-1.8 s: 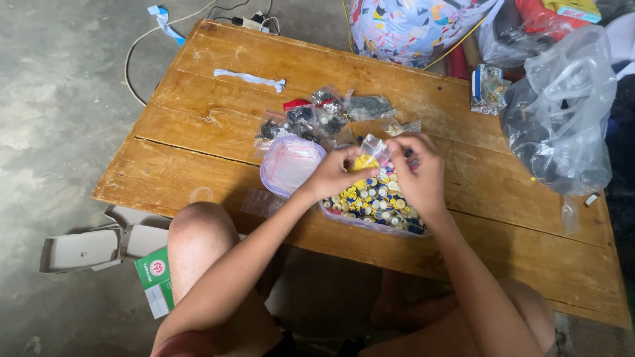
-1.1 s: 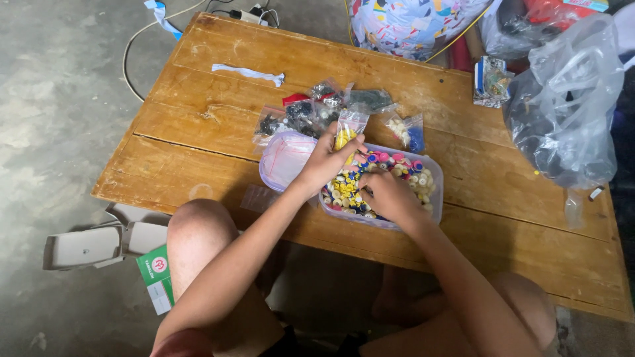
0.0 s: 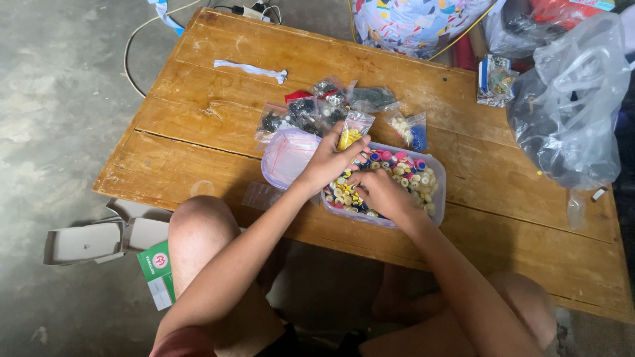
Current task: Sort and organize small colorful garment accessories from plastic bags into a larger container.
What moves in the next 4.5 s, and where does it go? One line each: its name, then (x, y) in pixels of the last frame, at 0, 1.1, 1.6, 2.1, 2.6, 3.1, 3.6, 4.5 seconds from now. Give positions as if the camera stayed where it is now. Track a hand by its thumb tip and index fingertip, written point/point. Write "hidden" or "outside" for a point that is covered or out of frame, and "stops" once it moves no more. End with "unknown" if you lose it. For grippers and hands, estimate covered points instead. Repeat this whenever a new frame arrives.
small zip bag of yellow buttons: (353, 132) (354, 134) (354, 134) (354, 133) (354, 132) (355, 137) (358, 141) (361, 147)
left hand: (369, 138)/(363, 132) (369, 135)/(361, 131) (369, 136)/(361, 131) (368, 136)/(360, 131) (368, 138)/(361, 133) (372, 141)/(366, 137) (377, 164)/(370, 143) (378, 162)/(377, 143)
right hand: (356, 189)/(351, 184) (357, 185)/(354, 190) (359, 187)/(356, 181) (347, 192)/(344, 188) (350, 191)/(347, 192) (377, 167)/(375, 158) (378, 156)/(380, 146) (376, 153)/(382, 143)

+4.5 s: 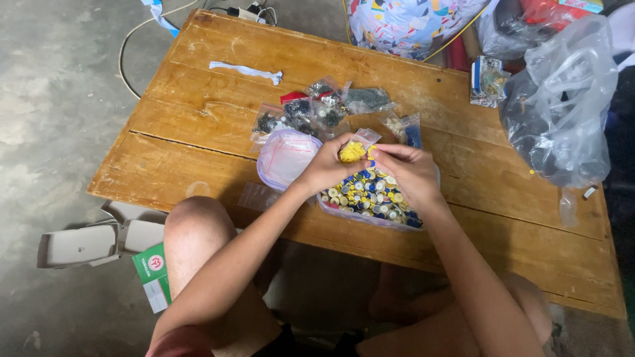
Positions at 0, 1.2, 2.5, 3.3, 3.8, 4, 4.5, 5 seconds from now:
small zip bag of yellow buttons: (356, 148) (364, 151) (347, 129) (348, 136) (352, 137) (352, 137) (355, 144) (366, 162)
yellow button: (372, 153) (380, 139) hidden hidden hidden hidden hidden hidden
yellow button: hidden hidden hidden hidden hidden (359, 197) (375, 167) hidden
left hand: (373, 162)/(372, 144) (371, 144)/(377, 142) (358, 123)/(355, 119) (366, 133)/(353, 121) (371, 139)/(355, 121) (370, 139)/(355, 120) (375, 150)/(366, 135) (383, 175)/(383, 156)
right hand: (371, 153)/(377, 144) (382, 144)/(383, 135) (362, 201)/(365, 201) (362, 191)/(359, 191) (359, 199)/(357, 198) (357, 201)/(360, 202) (376, 168)/(372, 164) (375, 161)/(376, 152)

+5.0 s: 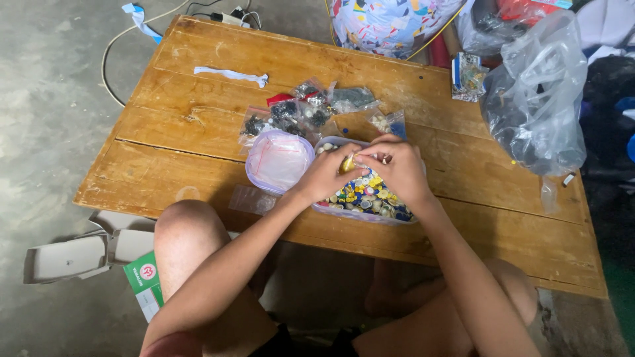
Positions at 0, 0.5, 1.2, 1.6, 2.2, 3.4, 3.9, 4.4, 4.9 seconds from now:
small zip bag of yellow buttons: (351, 161) (351, 158) (347, 149) (326, 127) (324, 126) (329, 128) (329, 130) (333, 135) (351, 150)
left hand: (368, 173)/(367, 154) (369, 171)/(364, 141) (356, 147)/(353, 147) (332, 122)/(332, 121) (331, 124)/(329, 121) (337, 129)/(335, 129) (338, 129)/(335, 129) (343, 136)/(339, 136) (348, 137)/(355, 143)
right hand: (360, 159)/(360, 151) (359, 155)/(358, 151) (371, 141)/(363, 133) (348, 197)/(346, 193) (345, 193)/(336, 183) (348, 186)/(341, 180) (351, 184)/(347, 180) (349, 171)/(345, 170) (383, 131)/(383, 125)

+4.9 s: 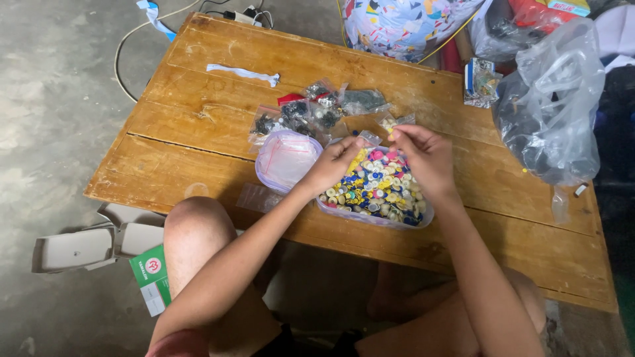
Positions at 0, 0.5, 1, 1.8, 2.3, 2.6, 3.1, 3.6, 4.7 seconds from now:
small zip bag of yellow buttons: (360, 152) (363, 159) (362, 157) (361, 157) (355, 149) (345, 147) (341, 144) (341, 144) (351, 150)
left hand: (358, 138)/(364, 144) (369, 148)/(376, 150) (368, 144)/(373, 144) (369, 151)/(373, 142) (353, 135)/(363, 137) (343, 123)/(354, 130) (343, 129)/(345, 125) (341, 124)/(344, 127) (373, 154)/(362, 132)
right hand: (393, 133)/(394, 127) (378, 150)/(373, 143) (380, 149)/(374, 152) (398, 137)/(390, 135) (396, 181)/(404, 173) (375, 184)/(372, 178) (372, 190)/(372, 187) (368, 197)/(369, 197) (394, 138)/(394, 132)

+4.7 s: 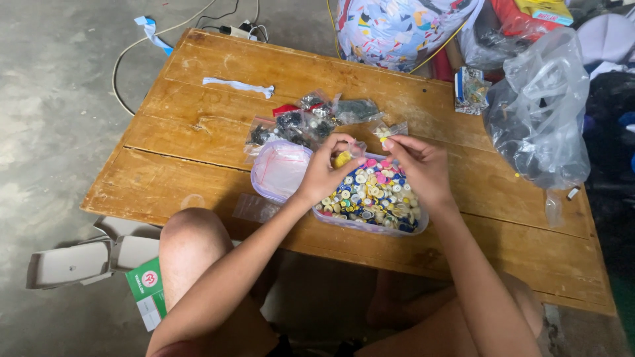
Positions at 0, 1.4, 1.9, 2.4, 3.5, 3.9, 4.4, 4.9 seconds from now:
small zip bag of yellow buttons: (346, 156) (348, 154) (330, 151) (333, 153) (331, 142) (333, 143) stops
left hand: (367, 159)/(356, 139) (366, 155)/(353, 136) (328, 128)/(342, 135) (330, 137)/(324, 134) (347, 137)/(335, 135) (347, 142)/(337, 139) (353, 143)/(343, 141) (353, 145)/(343, 142)
right hand: (387, 144)/(388, 138) (380, 149)/(372, 141) (348, 194)/(338, 186) (362, 194)/(364, 193) (355, 207)/(353, 198) (361, 200)/(361, 202) (370, 185)/(376, 190) (360, 197)/(355, 199)

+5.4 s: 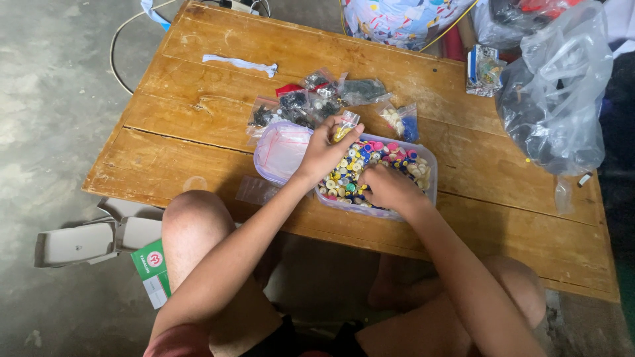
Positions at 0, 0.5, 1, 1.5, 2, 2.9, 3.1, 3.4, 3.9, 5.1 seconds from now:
small zip bag of yellow buttons: (344, 127) (344, 128) (348, 135) (353, 140) (357, 147) (356, 140) (351, 134) (341, 136) (345, 134) (340, 125)
yellow button: hidden hidden (369, 168) (373, 149) hidden hidden hidden hidden hidden hidden
left hand: (360, 129)/(350, 124) (358, 127)/(348, 124) (368, 137)/(354, 127) (369, 145)/(361, 132) (368, 159)/(364, 138) (370, 143)/(366, 126) (354, 120)/(354, 113) (341, 114)/(351, 120) (354, 129)/(358, 116) (338, 125)/(343, 115)
right hand: (365, 192)/(367, 190) (369, 191)/(372, 194) (371, 170)/(363, 167) (378, 155)/(370, 146) (386, 143)/(374, 130) (390, 136)/(383, 129) (403, 157)/(389, 154) (376, 176)/(375, 174) (378, 171)/(378, 171) (356, 180)/(352, 176)

